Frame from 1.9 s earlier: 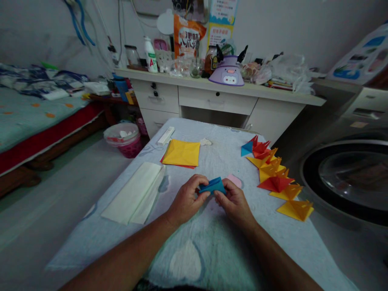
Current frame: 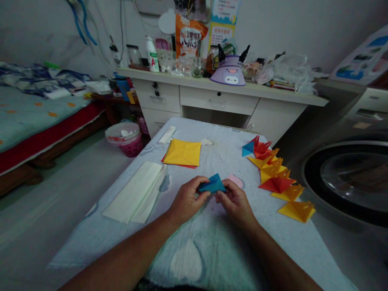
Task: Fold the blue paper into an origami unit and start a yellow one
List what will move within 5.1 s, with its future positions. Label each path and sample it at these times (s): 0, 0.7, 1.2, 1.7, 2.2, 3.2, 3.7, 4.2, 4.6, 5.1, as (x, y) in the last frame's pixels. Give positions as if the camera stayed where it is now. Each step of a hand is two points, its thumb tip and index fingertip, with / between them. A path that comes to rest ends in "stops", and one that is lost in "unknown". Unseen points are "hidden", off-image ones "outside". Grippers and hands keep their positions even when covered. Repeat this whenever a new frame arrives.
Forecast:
blue origami paper: (213, 184) (206, 176) (205, 174) (205, 175) (205, 177) (203, 176) (203, 179) (203, 176) (203, 176) (201, 173)
left hand: (208, 193)/(210, 185) (206, 186)/(205, 183) (206, 184)/(205, 180) (205, 186)/(205, 185) (200, 189)/(206, 187) (203, 188)/(203, 187) (201, 189)/(205, 188) (203, 188)/(201, 187) (202, 185)/(199, 178) (198, 181)/(199, 179)
right hand: (217, 193)/(216, 192) (221, 191)/(221, 180) (219, 194)/(218, 178) (218, 195)/(216, 178) (217, 197)/(215, 179) (212, 206)/(213, 177) (213, 205)/(211, 180) (216, 203)/(216, 180) stops

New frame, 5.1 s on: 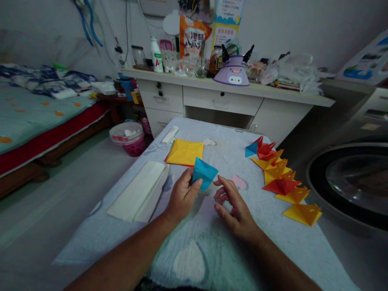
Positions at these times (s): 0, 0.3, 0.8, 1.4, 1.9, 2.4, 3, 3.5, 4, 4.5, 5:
blue origami paper: (205, 173) (205, 173) (206, 174) (207, 180) (210, 182) (211, 184) (216, 191) (216, 195) (217, 196) (217, 201) (217, 202)
left hand: (202, 181)/(202, 179) (201, 181)/(200, 176) (200, 183)/(203, 181) (201, 188)/(207, 188) (206, 190)/(210, 187) (210, 191)/(209, 187) (214, 200)/(213, 197) (217, 202)/(213, 200) (217, 202)/(215, 201) (214, 206)/(217, 196) (214, 209)/(219, 190)
right hand: (218, 206)/(220, 179) (218, 206)/(220, 178) (216, 210)/(218, 179) (212, 215)/(214, 181) (216, 212)/(210, 189) (218, 206)/(219, 181) (222, 195)/(221, 201) (224, 195)/(222, 202) (222, 197)/(223, 200) (223, 203)/(223, 204) (221, 203)/(222, 204)

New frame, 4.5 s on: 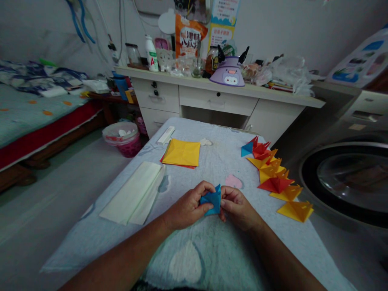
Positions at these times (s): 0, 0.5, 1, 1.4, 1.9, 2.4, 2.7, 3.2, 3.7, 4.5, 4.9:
left hand: (210, 206)/(214, 195) (210, 208)/(215, 190) (211, 209)/(215, 191) (210, 213)/(216, 191) (208, 214)/(216, 192) (210, 214)/(216, 192) (214, 210)/(213, 188) (213, 208)/(215, 199) (211, 206)/(213, 204) (212, 208)/(214, 207) (212, 209)/(214, 208)

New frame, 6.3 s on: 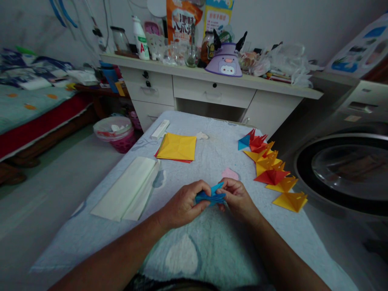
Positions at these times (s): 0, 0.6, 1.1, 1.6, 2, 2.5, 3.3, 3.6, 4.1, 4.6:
blue origami paper: (213, 196) (211, 196) (210, 199) (210, 200) (211, 199) (210, 197) (211, 195) (207, 189) (208, 187) (210, 181)
left hand: (206, 202)/(210, 199) (210, 203)/(217, 203) (214, 208)/(213, 206) (215, 207)/(215, 208) (213, 208)/(215, 208) (211, 206)/(214, 207) (209, 204)/(215, 205) (208, 196)/(209, 192) (210, 192)/(208, 187) (209, 185)/(202, 191)
right hand: (217, 191)/(219, 194) (215, 191)/(218, 196) (218, 195)/(217, 197) (218, 193)/(218, 196) (218, 191)/(220, 196) (222, 185)/(221, 195) (222, 179)/(216, 188) (221, 188)/(214, 186) (212, 187)/(215, 190) (209, 190)/(207, 193)

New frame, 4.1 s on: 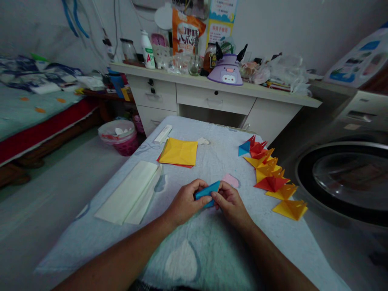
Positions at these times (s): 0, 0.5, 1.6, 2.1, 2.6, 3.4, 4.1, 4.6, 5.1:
blue origami paper: (209, 192) (210, 187) (215, 191) (215, 201) (211, 189) (208, 193) (207, 197) (208, 202) (208, 200)
left hand: (210, 198)/(208, 192) (209, 191)/(203, 197) (209, 197)/(208, 198) (210, 204)/(208, 205) (209, 195)/(205, 194) (201, 192)/(207, 187) (198, 199)/(206, 193) (199, 201)/(205, 199) (199, 197)/(203, 199)
right hand: (213, 193)/(215, 196) (209, 196)/(207, 199) (211, 195)/(212, 197) (222, 185)/(221, 192) (209, 195)/(208, 198) (215, 192)/(213, 190) (216, 197)/(209, 192) (218, 202)/(206, 198) (215, 199)/(208, 196)

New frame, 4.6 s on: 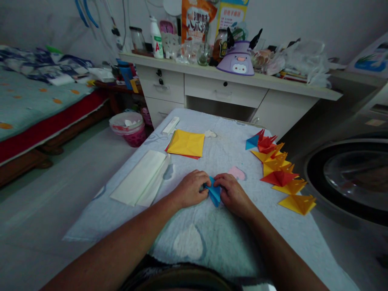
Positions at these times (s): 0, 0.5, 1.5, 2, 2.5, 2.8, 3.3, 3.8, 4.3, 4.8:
blue origami paper: (214, 192) (213, 190) (211, 186) (213, 187) (213, 189) (213, 189) (211, 186) (213, 187) (213, 185) (211, 177)
left hand: (205, 191)/(211, 189) (205, 187)/(209, 189) (205, 182)/(208, 174) (209, 187)/(213, 183) (209, 186)/(214, 181) (207, 186)/(212, 175) (206, 187)/(209, 166) (208, 188)/(211, 181) (212, 185)/(216, 178) (211, 177)/(210, 172)
right hand: (224, 192)/(212, 188) (221, 189)/(214, 187) (217, 181)/(218, 178) (216, 181)/(219, 177) (220, 183)/(214, 181) (218, 186)/(212, 184) (218, 185)/(216, 180) (216, 185)/(219, 183) (215, 186)/(216, 177) (220, 182)/(221, 172)

